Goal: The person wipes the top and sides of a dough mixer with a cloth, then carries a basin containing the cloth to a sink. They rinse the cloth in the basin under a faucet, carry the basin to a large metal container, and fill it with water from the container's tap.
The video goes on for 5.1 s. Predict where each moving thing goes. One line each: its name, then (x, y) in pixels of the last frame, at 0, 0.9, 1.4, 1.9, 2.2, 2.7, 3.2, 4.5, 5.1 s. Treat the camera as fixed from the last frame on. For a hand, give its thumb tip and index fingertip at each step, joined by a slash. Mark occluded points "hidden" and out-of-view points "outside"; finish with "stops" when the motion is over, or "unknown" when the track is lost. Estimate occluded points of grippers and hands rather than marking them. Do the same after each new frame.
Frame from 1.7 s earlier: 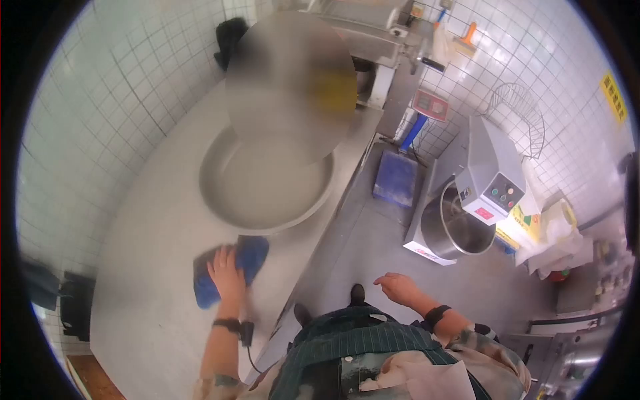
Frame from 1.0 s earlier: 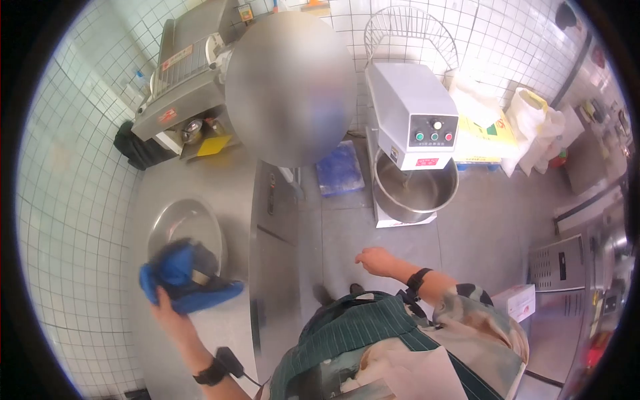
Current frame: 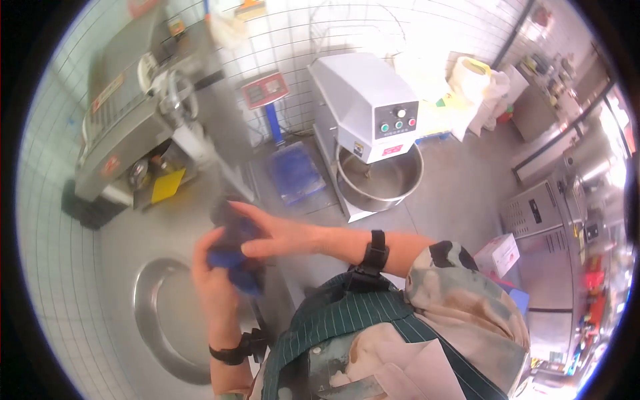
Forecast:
blue and grey cloth: (235, 250) (378, 83) (350, 72) (358, 54) (383, 65) (410, 90) (417, 107) (433, 138) (403, 125)
left hand: (227, 257)/(213, 228) (317, 150)/(314, 146) (317, 131)/(317, 130) (290, 139)/(291, 145) (305, 134)/(304, 139) (377, 89)/(377, 83) (401, 104)/(403, 92) (398, 104)/(401, 96) (397, 103)/(400, 96)
right hand: (248, 255)/(231, 207) (375, 95)/(377, 80) (344, 77)/(341, 67) (352, 56)/(357, 49) (387, 65)/(392, 61) (413, 100)/(419, 92) (420, 116)/(424, 112) (433, 140)/(436, 139) (405, 135)/(402, 127)

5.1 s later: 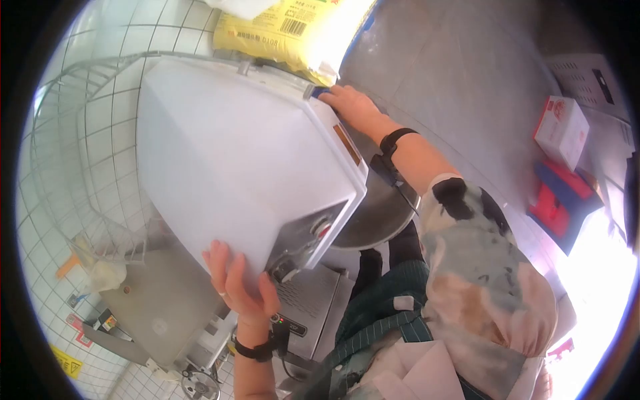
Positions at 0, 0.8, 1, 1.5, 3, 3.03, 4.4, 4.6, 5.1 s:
blue and grey cloth: (321, 93) (372, 238) (314, 242) (304, 231) (420, 145) (421, 151) (416, 141) (414, 130) (419, 181)
left hand: (258, 275)/(240, 256) (254, 319)/(242, 320) (269, 317)/(261, 313) (308, 323)/(306, 319) (259, 279)/(240, 265) (261, 276)/(240, 261) (254, 273)/(223, 258) (257, 274)/(227, 255) (264, 274)/(241, 254)
right hand: (341, 109)/(323, 99) (356, 239)/(373, 248) (298, 250)/(308, 241) (310, 239)/(306, 225) (420, 155)/(413, 156) (418, 164)/(412, 166) (414, 151)/(418, 154) (414, 139)/(415, 135) (413, 187)/(405, 193)

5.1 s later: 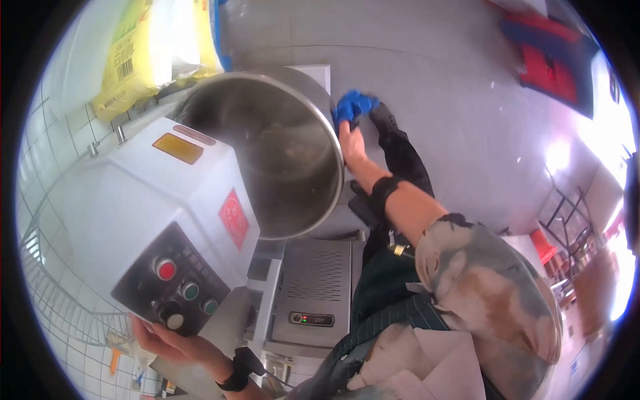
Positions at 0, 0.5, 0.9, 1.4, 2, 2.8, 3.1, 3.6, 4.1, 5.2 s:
blue and grey cloth: (352, 108) (335, 198) (346, 120) (352, 110) (358, 98) (325, 177) (290, 206) (295, 219) (368, 219) (383, 383)
left hand: (151, 327)/(134, 315) (157, 329)/(137, 319) (157, 328)/(138, 318) (156, 328)/(137, 320) (153, 325)/(133, 327) (417, 298)/(412, 294) (444, 282)/(441, 279) (435, 281)/(433, 278) (491, 273)/(491, 266) (403, 387)/(406, 373)
right hand: (345, 119)/(347, 129) (337, 189)/(325, 187) (348, 158)/(341, 151) (315, 186)/(302, 185) (339, 134)/(338, 127) (332, 211)/(326, 207) (275, 230)/(273, 223) (296, 236)/(287, 242) (361, 253)/(348, 250) (333, 383)/(327, 386)

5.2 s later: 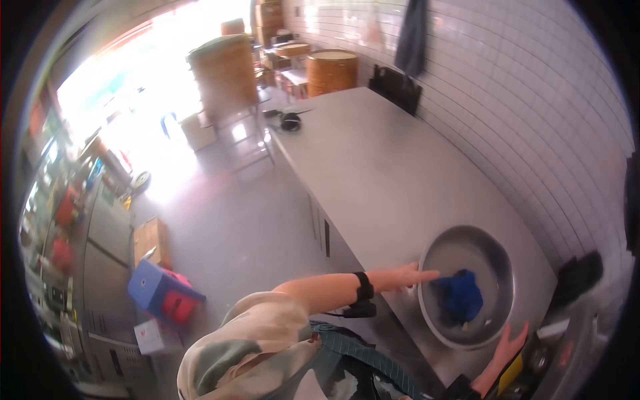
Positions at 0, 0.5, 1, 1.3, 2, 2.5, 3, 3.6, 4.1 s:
blue and grey cloth: (459, 297) (459, 297) (327, 286) (224, 302) (130, 387) outside hidden hidden hidden
round steel basin: (466, 287) (395, 292) (305, 288) (215, 306) (129, 388) outside hidden hidden hidden

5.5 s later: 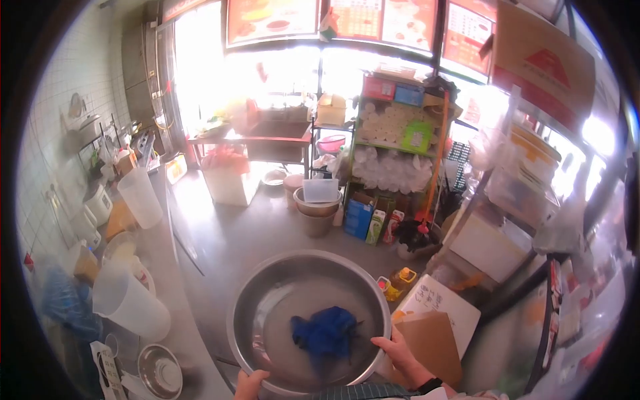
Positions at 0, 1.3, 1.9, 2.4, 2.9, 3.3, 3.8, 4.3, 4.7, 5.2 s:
blue and grey cloth: (325, 334) (243, 162) (264, 126) (278, 125) (277, 137) (281, 140) (277, 143) (272, 147) (272, 142) (269, 127)
round steel basin: (309, 324) (239, 173) (264, 139) (275, 136) (277, 149) stops
left hand: (267, 372)/(265, 366) (215, 176)/(214, 179) (239, 131)/(240, 135) (255, 127)/(256, 129) (259, 137)/(260, 139) (258, 143)/(259, 146) (257, 143)/(259, 145) (262, 140)/(261, 141) (267, 139)/(266, 145) (269, 132)/(272, 135)
right hand: (375, 339)/(375, 322) (268, 158)/(269, 157) (278, 127)/(281, 127) (289, 128)/(291, 130) (290, 139)/(292, 142) (291, 140)/(295, 137) (285, 146)/(285, 146) (282, 151)/(284, 150) (270, 152)/(271, 153) (265, 130)/(267, 129)

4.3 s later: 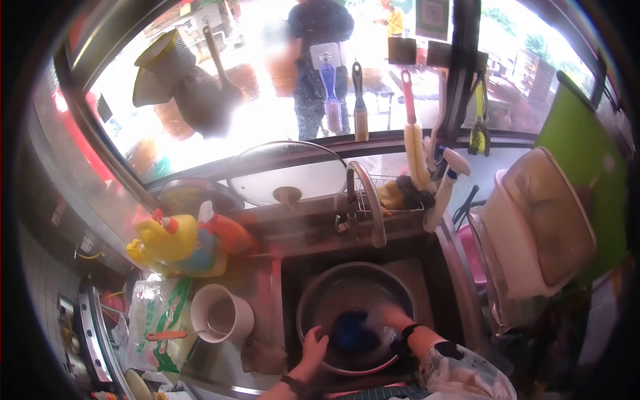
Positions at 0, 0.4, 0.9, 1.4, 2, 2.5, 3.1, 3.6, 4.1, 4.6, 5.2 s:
blue and grey cloth: (354, 332) (353, 332) (337, 322) (353, 310) (352, 312) (346, 320) (325, 325) (344, 323) (349, 323) (328, 331) (344, 322)
left hand: (324, 337)/(314, 327) (335, 326)/(332, 330) (335, 317)/(345, 313) (328, 322)/(331, 328) (320, 322)/(323, 334) (324, 334)/(325, 336) (328, 328)/(333, 322) (323, 331)/(324, 326) (323, 334)/(318, 332) (320, 324)/(332, 322) (327, 327)/(329, 322)
right hand: (378, 323)/(373, 309) (355, 345)/(352, 336) (328, 331)/(328, 319) (383, 299)/(379, 290) (377, 300)/(380, 285) (370, 306)/(372, 292) (314, 340)/(316, 324) (365, 312)/(370, 302) (374, 306)/(378, 291) (320, 347)/(318, 332) (364, 313)/(367, 307)

